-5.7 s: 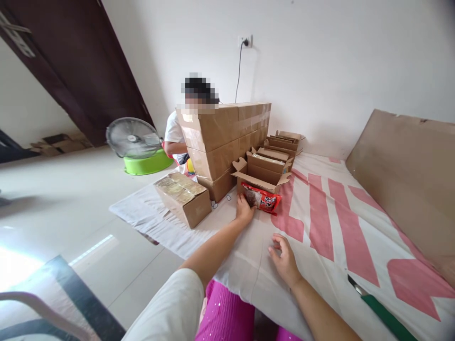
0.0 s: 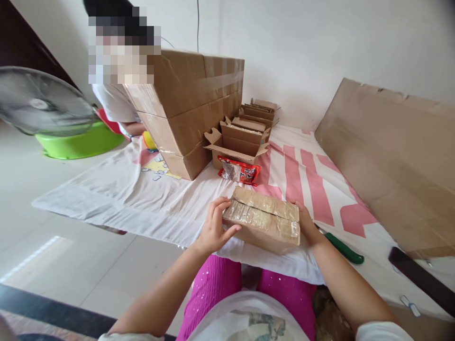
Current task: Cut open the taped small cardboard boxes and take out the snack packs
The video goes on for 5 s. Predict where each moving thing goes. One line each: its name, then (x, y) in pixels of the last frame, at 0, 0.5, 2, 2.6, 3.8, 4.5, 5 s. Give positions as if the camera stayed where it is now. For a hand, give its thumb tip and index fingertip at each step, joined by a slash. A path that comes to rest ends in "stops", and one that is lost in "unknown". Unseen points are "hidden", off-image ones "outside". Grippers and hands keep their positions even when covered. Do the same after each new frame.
taped small cardboard box: (263, 220) (288, 225) (287, 223) (286, 223) (292, 223) (291, 228) (290, 229)
green utility knife: (341, 246) (332, 238) (355, 219) (350, 223) (367, 231) (346, 260) (345, 261)
left hand: (239, 229)/(232, 203) (267, 239)/(267, 223) (265, 240)/(259, 223) (265, 239)/(259, 224) (265, 239)/(260, 225) (256, 249)/(259, 238) (256, 231)/(253, 215)
right hand: (287, 204)/(287, 206) (332, 239)/(328, 231) (337, 224)/(319, 224) (330, 226)/(318, 227) (355, 229)/(345, 233) (331, 243)/(332, 236) (332, 244)/(332, 240)

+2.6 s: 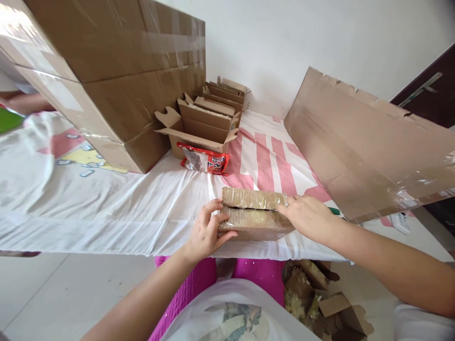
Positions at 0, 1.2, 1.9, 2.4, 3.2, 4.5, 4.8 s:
green utility knife: (313, 207) (326, 211) (309, 238) (308, 239) hidden (308, 235) (308, 235)
left hand: (236, 232)/(229, 217) (236, 231)/(230, 219) (227, 243)/(229, 232) (227, 225)/(223, 208) (212, 212)/(211, 216) (250, 268)/(258, 272) (228, 227)/(225, 220)
right hand: (297, 211)/(286, 212) (316, 210)/(309, 214) (297, 225)/(298, 218) (298, 225)/(298, 221) unknown

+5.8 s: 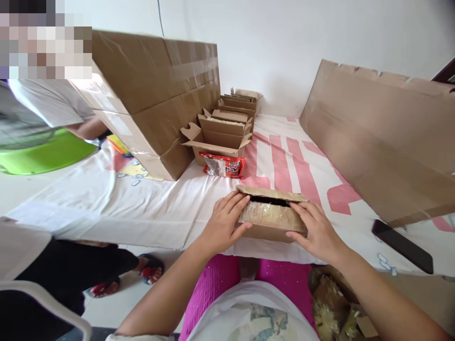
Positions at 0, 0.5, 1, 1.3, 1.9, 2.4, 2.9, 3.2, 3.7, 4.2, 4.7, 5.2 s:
taped small cardboard box: (272, 215) (271, 222) (270, 217) (271, 210) (270, 216) (270, 218) (270, 220) (269, 219) (229, 205) (222, 205) stops
purple soft pack: hidden (266, 207) (266, 207) (266, 207) (266, 207) (258, 211) (259, 214) (258, 214) (332, 196) (298, 241) (320, 234) (323, 178)
left hand: (249, 222)/(250, 198) (243, 244)/(249, 237) (263, 232)/(256, 220) (254, 214)/(249, 200) (242, 223)/(240, 210) (241, 229)/(239, 221) (242, 229)/(241, 222) (239, 226)/(238, 225) (197, 212)/(195, 215) (245, 273)/(254, 268) (287, 248)/(284, 220) (304, 183)/(293, 170)
right hand: (287, 229)/(289, 205) (298, 264)/(298, 246) (283, 231)/(282, 223) (291, 217)/(294, 212) (292, 216)/(282, 210) (280, 222)/(277, 213) (273, 212)/(272, 211) (275, 206)/(274, 209) (351, 196)/(350, 194) (304, 236)/(305, 233) (314, 238)/(314, 227) (315, 175)/(319, 174)

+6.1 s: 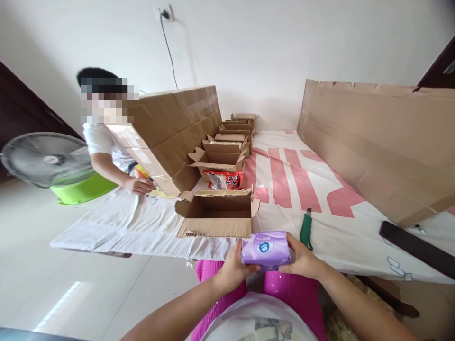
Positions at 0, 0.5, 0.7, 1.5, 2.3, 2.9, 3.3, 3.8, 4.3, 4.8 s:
purple soft pack: (265, 249) (229, 247) (226, 243) (226, 245) (264, 240) stops
left hand: (260, 266)/(251, 244) (224, 254)/(217, 239) unknown
right hand: (279, 271)/(273, 237) (248, 261)/(250, 234) (250, 260)/(248, 237) (249, 263)/(247, 241) (275, 232)/(281, 240) (248, 179)/(244, 180) (247, 190)/(236, 187) (247, 191)/(243, 196) (250, 195)/(249, 199) (255, 196)/(257, 196)

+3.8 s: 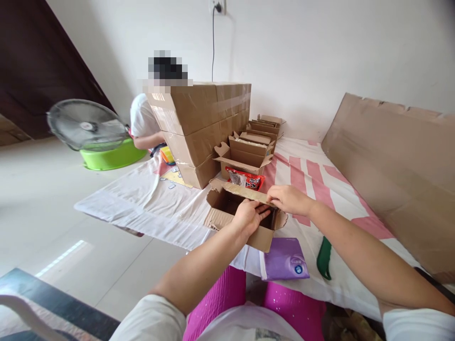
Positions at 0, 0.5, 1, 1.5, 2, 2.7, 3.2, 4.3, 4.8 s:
taped small cardboard box: (244, 215) (245, 216) (247, 215) (247, 217) (247, 217) (247, 216) (247, 216) (249, 217) (252, 221)
left hand: (261, 201)/(261, 194) (269, 207)/(271, 202) (270, 210)/(272, 202) (269, 214)/(269, 203) (269, 207)/(264, 200) (272, 205)/(265, 201) (272, 206)/(265, 201) (275, 210)/(269, 202) (249, 194)/(250, 195)
right hand: (272, 199)/(268, 204) (277, 204)/(275, 209) (283, 208)/(284, 208) (298, 189)/(303, 190) (290, 186)/(291, 178) (255, 198)/(260, 198) (252, 194)/(251, 196) (251, 185)/(248, 185) (258, 198)/(254, 203)

